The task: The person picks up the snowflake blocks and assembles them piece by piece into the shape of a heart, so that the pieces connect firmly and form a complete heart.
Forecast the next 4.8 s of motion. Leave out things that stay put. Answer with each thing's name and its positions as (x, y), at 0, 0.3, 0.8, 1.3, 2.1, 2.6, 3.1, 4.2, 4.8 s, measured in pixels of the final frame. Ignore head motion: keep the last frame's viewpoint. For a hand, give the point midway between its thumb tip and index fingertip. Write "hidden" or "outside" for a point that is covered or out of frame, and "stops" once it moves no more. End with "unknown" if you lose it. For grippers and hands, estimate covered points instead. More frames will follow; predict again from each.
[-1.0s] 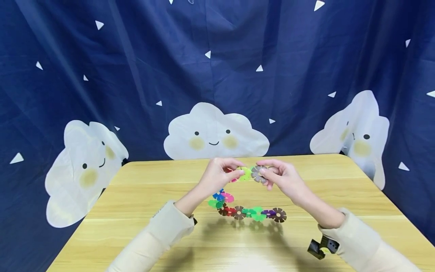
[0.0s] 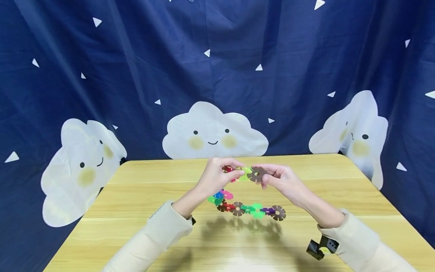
multicolored snowflake block assembly: (222, 197) (223, 195) (218, 196) (220, 200) (214, 199) (204, 198) (200, 200) stops
brown snowflake block: (256, 174) (255, 174) (251, 174) (248, 177) (241, 176) (233, 176) (231, 179) stops
red snowflake block: hidden hidden hidden hidden hidden (243, 174) (243, 174) (245, 184) (248, 182)
left hand: (246, 172) (246, 171) (242, 171) (249, 177) (243, 179) (234, 178) (232, 181) stops
right hand: (254, 175) (252, 174) (250, 173) (248, 175) (254, 169) (257, 174) (245, 181) (244, 188) (248, 182)

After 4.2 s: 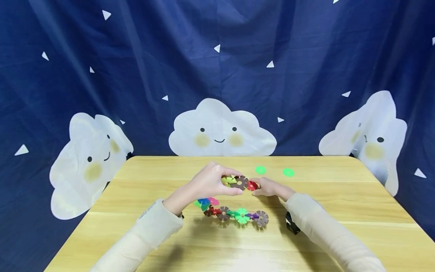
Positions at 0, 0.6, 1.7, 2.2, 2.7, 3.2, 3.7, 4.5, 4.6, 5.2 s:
multicolored snowflake block assembly: (208, 203) (209, 203) (209, 202) (213, 202) (218, 203) (225, 203) (223, 204) (216, 201) stops
brown snowflake block: (240, 182) (240, 182) (241, 180) (244, 180) (243, 176) (249, 174) (247, 179) (238, 176) stops
red snowflake block: (252, 185) (256, 184) (256, 181) (257, 182) (258, 176) (261, 175) (259, 176) (249, 171) stops
left hand: (242, 185) (242, 185) (244, 183) (249, 184) (249, 179) (252, 172) (258, 169) (249, 167) stops
right hand: (250, 188) (256, 182) (253, 178) (255, 180) (258, 173) (263, 176) (262, 177) (281, 163) (285, 164) (289, 182)

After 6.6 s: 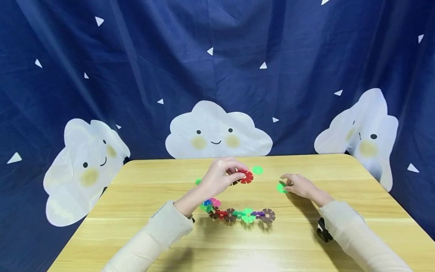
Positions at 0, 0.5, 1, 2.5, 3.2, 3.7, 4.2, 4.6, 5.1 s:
green snowflake block: (281, 187) (282, 188) (268, 170) (258, 175) (257, 175) (260, 174) (259, 173) (254, 176) (252, 175)
left hand: (246, 175) (244, 173) (242, 171) (247, 173) (246, 173) (250, 173) (248, 172) (256, 177) (256, 177)
right hand: (282, 185) (282, 188) (266, 167) (256, 169) (256, 173) (258, 173) (258, 170) (254, 174) (255, 176)

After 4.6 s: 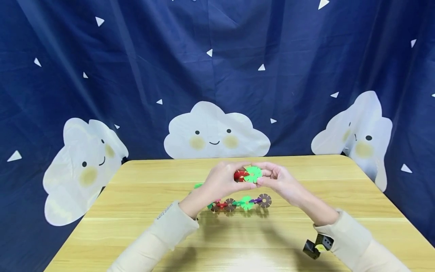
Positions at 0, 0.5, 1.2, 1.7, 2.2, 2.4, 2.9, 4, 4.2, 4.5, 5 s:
multicolored snowflake block assembly: (218, 205) (218, 203) (207, 204) (206, 208) (206, 207) (206, 207) (205, 206) (206, 210) (207, 208) stops
red snowflake block: (240, 176) (239, 176) (232, 178) (233, 181) (234, 182) (234, 182) (232, 179) (236, 179) (239, 179) (242, 179) (247, 181)
green snowflake block: (253, 175) (251, 174) (243, 177) (245, 182) (246, 182) (246, 183) (244, 181) (249, 181) (251, 180) (255, 181) (259, 184)
green snowflake block: (256, 171) (256, 171) (256, 171) (256, 171) (259, 186) (262, 188) (262, 170) (260, 178) (262, 178) (267, 180) (271, 183)
left hand: (255, 176) (254, 177) (246, 179) (246, 185) (247, 186) (247, 186) (245, 182) (250, 184) (252, 184) (255, 185) (259, 186)
right hand: (252, 173) (253, 176) (261, 175) (256, 180) (259, 190) (261, 191) (261, 169) (256, 180) (259, 180) (262, 182) (264, 185)

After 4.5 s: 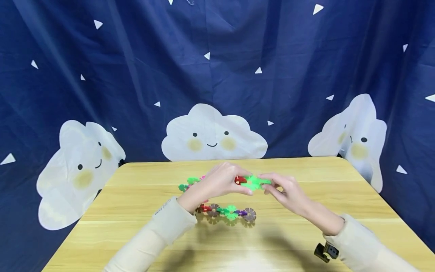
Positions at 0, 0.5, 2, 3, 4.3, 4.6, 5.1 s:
multicolored snowflake block assembly: (205, 208) (206, 209) (245, 96) (264, 108) (241, 104) (239, 104) (245, 104)
brown snowflake block: hidden hidden (293, 127) (295, 145) (275, 145) (272, 143) (276, 143)
red snowflake block: (240, 181) (244, 182) (294, 138) (287, 153) (269, 156) stops
green snowflake block: (253, 183) (257, 185) (295, 152) (282, 163) (262, 168) stops
green snowflake block: (264, 181) (268, 184) (294, 161) (275, 168) (257, 174) stops
left hand: (253, 186) (256, 187) (241, 159) (242, 163) (241, 161) (244, 164) (247, 165)
right hand: (260, 183) (261, 187) (297, 159) (271, 167) (254, 177) stops

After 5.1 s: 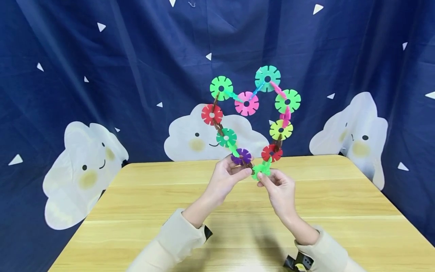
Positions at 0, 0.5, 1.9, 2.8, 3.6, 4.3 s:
multicolored snowflake block assembly: (247, 104) (245, 104) (252, 106) (254, 116) (247, 148) hidden
brown snowflake block: (279, 141) (277, 144) (278, 146) (276, 154) (267, 173) hidden
red snowflake block: (272, 153) (270, 156) (271, 157) (269, 164) (264, 182) hidden
green snowflake block: (267, 165) (265, 168) (264, 168) (262, 174) (258, 192) hidden
green snowflake block: (261, 172) (259, 175) (257, 175) (254, 181) (253, 198) hidden
left hand: (250, 164) (248, 164) (247, 164) (241, 160) (239, 178) unknown
right hand: (258, 174) (256, 175) (274, 160) (270, 166) (262, 179) unknown

